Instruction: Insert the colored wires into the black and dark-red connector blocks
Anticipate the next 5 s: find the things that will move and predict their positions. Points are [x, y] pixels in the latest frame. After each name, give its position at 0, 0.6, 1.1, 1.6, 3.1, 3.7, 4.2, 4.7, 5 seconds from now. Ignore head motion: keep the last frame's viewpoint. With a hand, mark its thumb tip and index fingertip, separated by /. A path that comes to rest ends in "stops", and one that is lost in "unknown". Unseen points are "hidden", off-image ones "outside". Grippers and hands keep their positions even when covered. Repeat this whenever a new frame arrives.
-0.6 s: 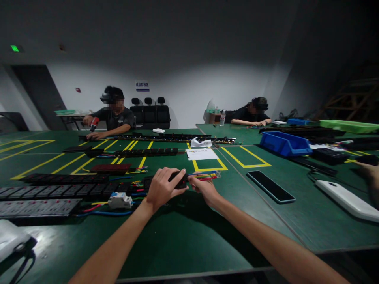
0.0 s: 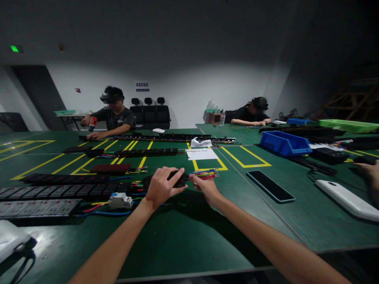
left hand: [185, 186]/[184, 170] [186, 186]/[184, 169] [184, 187]/[183, 171] [183, 187]/[180, 169] [177, 186]/[178, 168] [180, 183]/[180, 167] [176, 181]/[174, 167] [177, 186]/[175, 171] [178, 188]/[176, 174]
right hand: [189, 176]/[192, 179] [189, 175]/[192, 179] [190, 175]/[192, 178] [193, 176]/[192, 182] [190, 184]/[186, 185] [188, 180]/[186, 178] [204, 169]/[201, 169] [200, 170]/[199, 175] [200, 175]/[201, 180]

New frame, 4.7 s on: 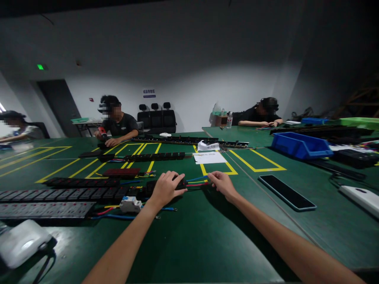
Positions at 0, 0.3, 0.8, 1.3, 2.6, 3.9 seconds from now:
right hand: [208, 174]/[208, 179] [208, 179]/[210, 184] [205, 176]/[204, 179] [194, 196]/[187, 182] [204, 184]/[203, 168] [204, 179]/[203, 167]

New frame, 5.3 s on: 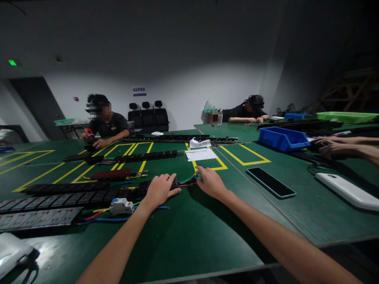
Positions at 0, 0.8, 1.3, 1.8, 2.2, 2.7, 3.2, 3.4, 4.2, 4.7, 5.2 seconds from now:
right hand: [200, 178]/[196, 168] [198, 181]/[190, 170] [194, 177]/[191, 170] [199, 174]/[200, 179] [199, 174]/[202, 182] [201, 178]/[202, 183] [202, 178]/[205, 184] [199, 173]/[204, 182] [187, 188]/[180, 179] [194, 180]/[189, 169] [195, 180]/[188, 172]

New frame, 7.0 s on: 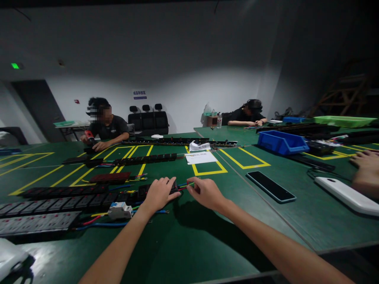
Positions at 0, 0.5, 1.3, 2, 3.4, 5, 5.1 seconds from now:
left hand: [180, 193]/[176, 178] [180, 193]/[176, 178] [178, 187]/[172, 172] [179, 187]/[173, 171] [180, 187]/[173, 170] [181, 190]/[175, 172] [181, 190]/[176, 171]
right hand: [189, 186]/[186, 183] [194, 181]/[193, 183] [200, 173]/[200, 178] [202, 174]/[203, 172] [200, 176]/[203, 178] unknown

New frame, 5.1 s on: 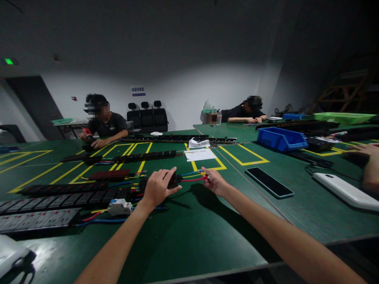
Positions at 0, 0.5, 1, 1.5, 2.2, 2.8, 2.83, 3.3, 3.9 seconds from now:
right hand: [201, 169]/[203, 172] [202, 163]/[203, 170] [201, 166]/[203, 175] [201, 167]/[204, 175] [200, 164]/[203, 174] [202, 164]/[206, 178] [202, 164]/[205, 178] [205, 162]/[206, 176] [203, 165]/[205, 178]

